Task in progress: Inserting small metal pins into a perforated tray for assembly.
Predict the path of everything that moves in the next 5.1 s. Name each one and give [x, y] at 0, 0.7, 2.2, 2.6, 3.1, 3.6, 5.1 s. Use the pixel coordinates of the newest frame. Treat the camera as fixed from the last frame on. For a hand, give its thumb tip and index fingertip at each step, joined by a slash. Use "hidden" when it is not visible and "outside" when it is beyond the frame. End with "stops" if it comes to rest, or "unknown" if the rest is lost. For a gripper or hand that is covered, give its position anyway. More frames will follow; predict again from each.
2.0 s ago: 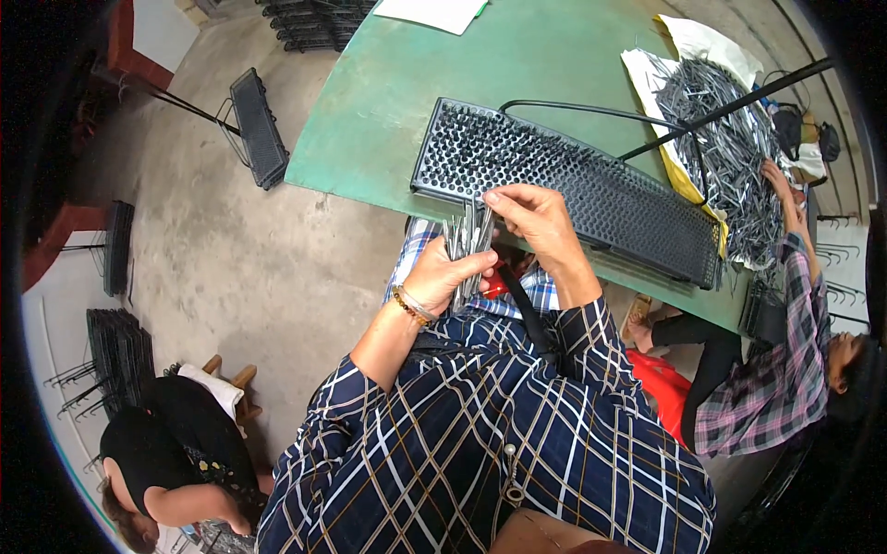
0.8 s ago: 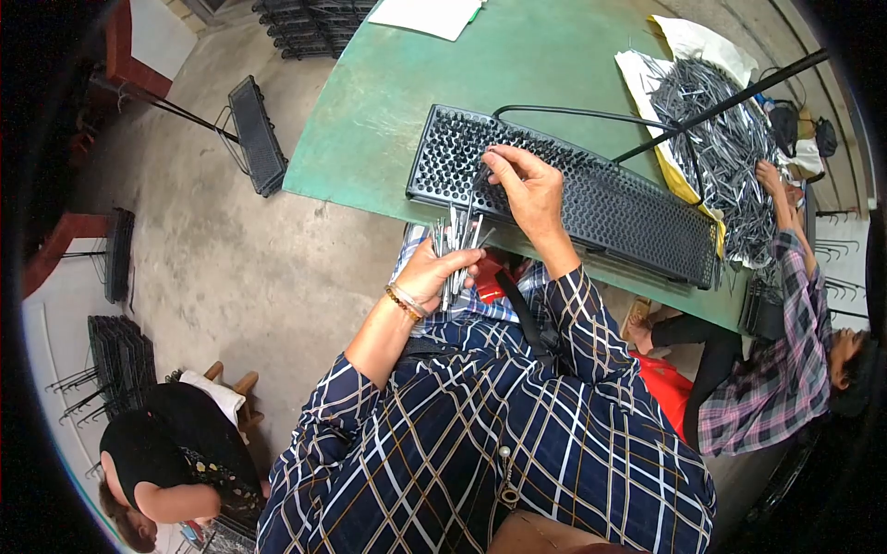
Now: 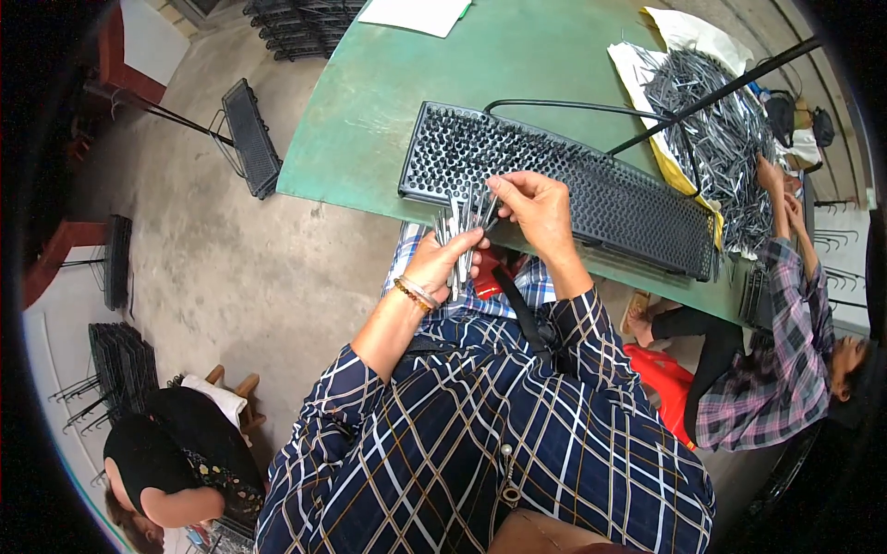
bundle of metal pins: [459, 235] [463, 236] [455, 232] [455, 234] [458, 235] [457, 239] [415, 239]
thin metal pin: [491, 206] [538, 164] hidden hidden hidden hidden hidden
thin metal pin: hidden hidden [482, 224] [486, 225] [486, 166] hidden hidden
left hand: [480, 233]/[480, 231] [482, 233]/[483, 231] [474, 229]/[477, 223] [474, 232]/[477, 223] [478, 235]/[478, 219] [475, 236]/[475, 222] [434, 232]/[439, 212]
right hand: [493, 180]/[493, 183] [548, 147]/[545, 146] [506, 220]/[501, 209] [507, 224]/[499, 210] [500, 164]/[505, 144] [493, 168]/[496, 155] [476, 164]/[482, 145]

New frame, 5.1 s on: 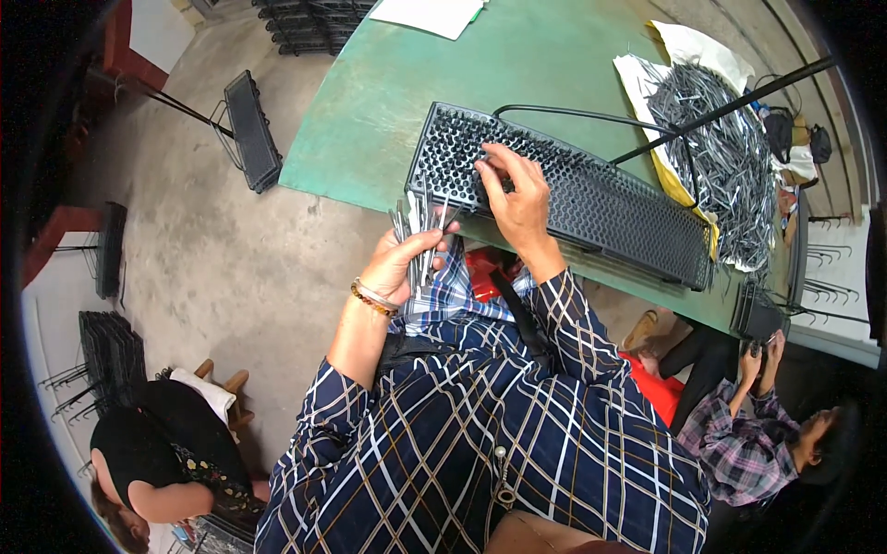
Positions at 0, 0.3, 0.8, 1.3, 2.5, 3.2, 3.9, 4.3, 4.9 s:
bundle of metal pins: [417, 238] [423, 241] [429, 249] [440, 260] [448, 267] [449, 267] [451, 269] [458, 272] [445, 243]
thin metal pin: hidden hidden hidden hidden [475, 202] [473, 183] hidden hidden hidden
thin metal pin: hidden hidden hidden hidden hidden hidden hidden [486, 221] [499, 166]
left hand: [437, 232]/[443, 212] [443, 237]/[446, 219] [446, 245]/[446, 222] [457, 258]/[454, 238] [469, 268]/[469, 246] [468, 266]/[469, 246] [473, 272]/[473, 246] [481, 277]/[486, 254] [467, 242]/[465, 221]
right hand: [481, 167]/[489, 148] [477, 173]/[482, 158] [477, 175]/[479, 161] [498, 180]/[495, 172] [485, 183]/[489, 175] [483, 166]/[482, 156] [472, 178]/[473, 166] [491, 191]/[483, 193] [512, 149]/[508, 142]

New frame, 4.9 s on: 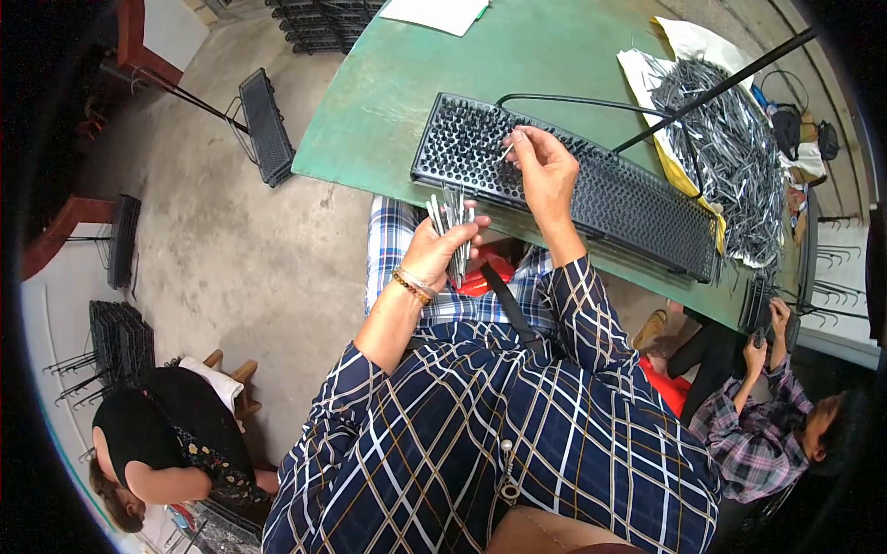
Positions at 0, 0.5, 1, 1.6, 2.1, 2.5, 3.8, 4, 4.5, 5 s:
bundle of metal pins: [453, 227] [458, 262] [479, 311] [454, 254] [464, 247] [464, 242] [497, 236] [496, 235] [496, 233] [498, 225]
left hand: [474, 226]/[473, 207] [478, 265]/[484, 248] [498, 329]/[503, 322] [474, 250]/[483, 244] [489, 244]/[493, 239] [489, 244]/[494, 238] [520, 237]/[521, 236] [519, 238]/[521, 232] [518, 237]/[520, 228] [521, 227]/[522, 224]
right hand: [518, 136]/[514, 130] [493, 153]/[496, 141] [487, 163]/[486, 152] [472, 236]/[471, 239] [497, 212]/[492, 213] [497, 220]/[495, 220] [544, 151]/[545, 146] [539, 159]/[543, 150] [533, 164]/[540, 156] [523, 187]/[519, 195]

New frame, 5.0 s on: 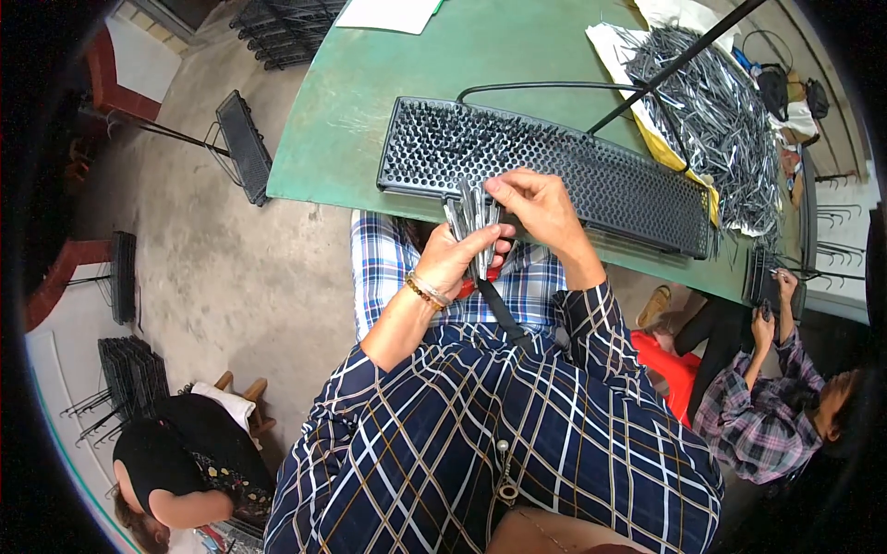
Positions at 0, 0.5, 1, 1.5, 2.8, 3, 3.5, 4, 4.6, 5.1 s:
thin metal pin: hidden hidden hidden hidden [492, 198] [493, 202] [497, 209] [509, 158] hidden hidden
right hand: [493, 185]/[492, 193] [507, 146]/[509, 137] [490, 161]/[490, 148] [478, 195]/[482, 196] [499, 173]/[496, 174] [498, 180]/[496, 181] [501, 187]/[497, 190] [520, 144]/[519, 137] [509, 159]/[511, 149] [509, 161]/[511, 150]

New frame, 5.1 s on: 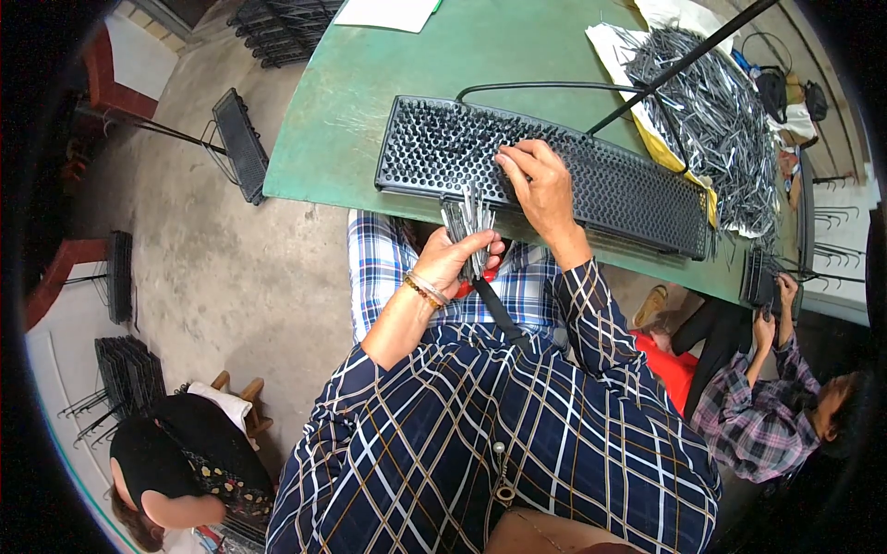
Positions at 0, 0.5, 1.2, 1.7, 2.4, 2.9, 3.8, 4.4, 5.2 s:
bundle of metal pins: [470, 230] [467, 228] [460, 227] [460, 221] [458, 218] [453, 221] stops
thin metal pin: hidden hidden [491, 212] [475, 155] hidden hidden hidden hidden hidden
thin metal pin: hidden hidden hidden hidden hidden hidden [476, 191] [479, 158] hidden
left hand: [490, 232]/[493, 234] [488, 228]/[492, 220] [479, 219]/[485, 216] [476, 218]/[480, 219] [474, 218]/[475, 221] [460, 209]/[466, 216] stops
right hand: [505, 160]/[507, 149] [485, 209]/[488, 208] [497, 184]/[496, 186] [491, 140]/[492, 136] [471, 156]/[472, 149] [484, 145]/[483, 137] [480, 163]/[481, 168] [495, 137]/[494, 136] [485, 154]/[486, 148]

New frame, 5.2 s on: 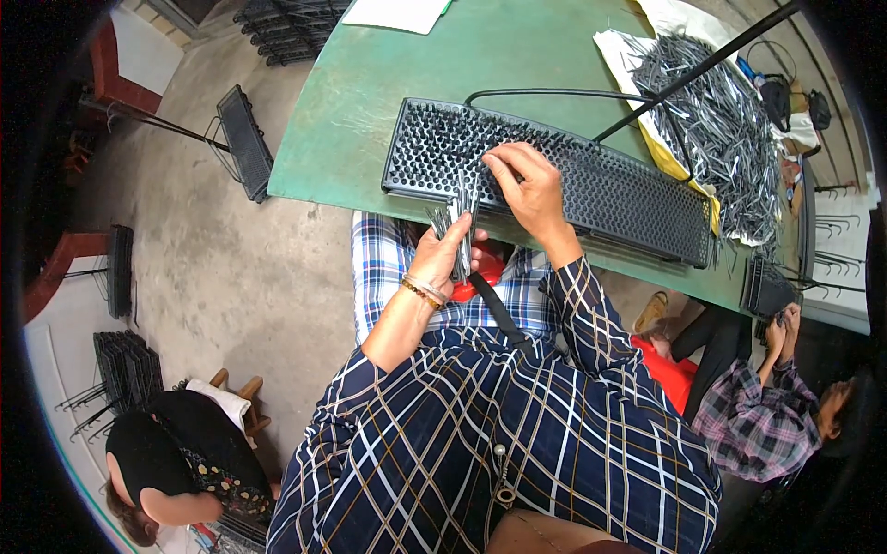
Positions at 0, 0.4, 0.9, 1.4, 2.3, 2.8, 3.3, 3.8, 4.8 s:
bundle of metal pins: [457, 222] [457, 222] [457, 223] [441, 237] [444, 240] [436, 241] [410, 251] [433, 259] [444, 263]
left hand: [468, 215]/[470, 221] [469, 217]/[469, 221] [467, 220]/[471, 225] [458, 230]/[461, 235] [456, 227]/[464, 227] [445, 226]/[456, 228] [423, 243]/[432, 237] [452, 254]/[461, 247] [465, 261]/[472, 250]
right hand: [494, 159]/[495, 153] [491, 166]/[492, 157] [503, 178]/[497, 160] [487, 219]/[470, 201] [468, 228]/[458, 222] [462, 221]/[454, 218] [476, 162]/[477, 135] [470, 161]/[475, 148] [499, 151]/[500, 142]

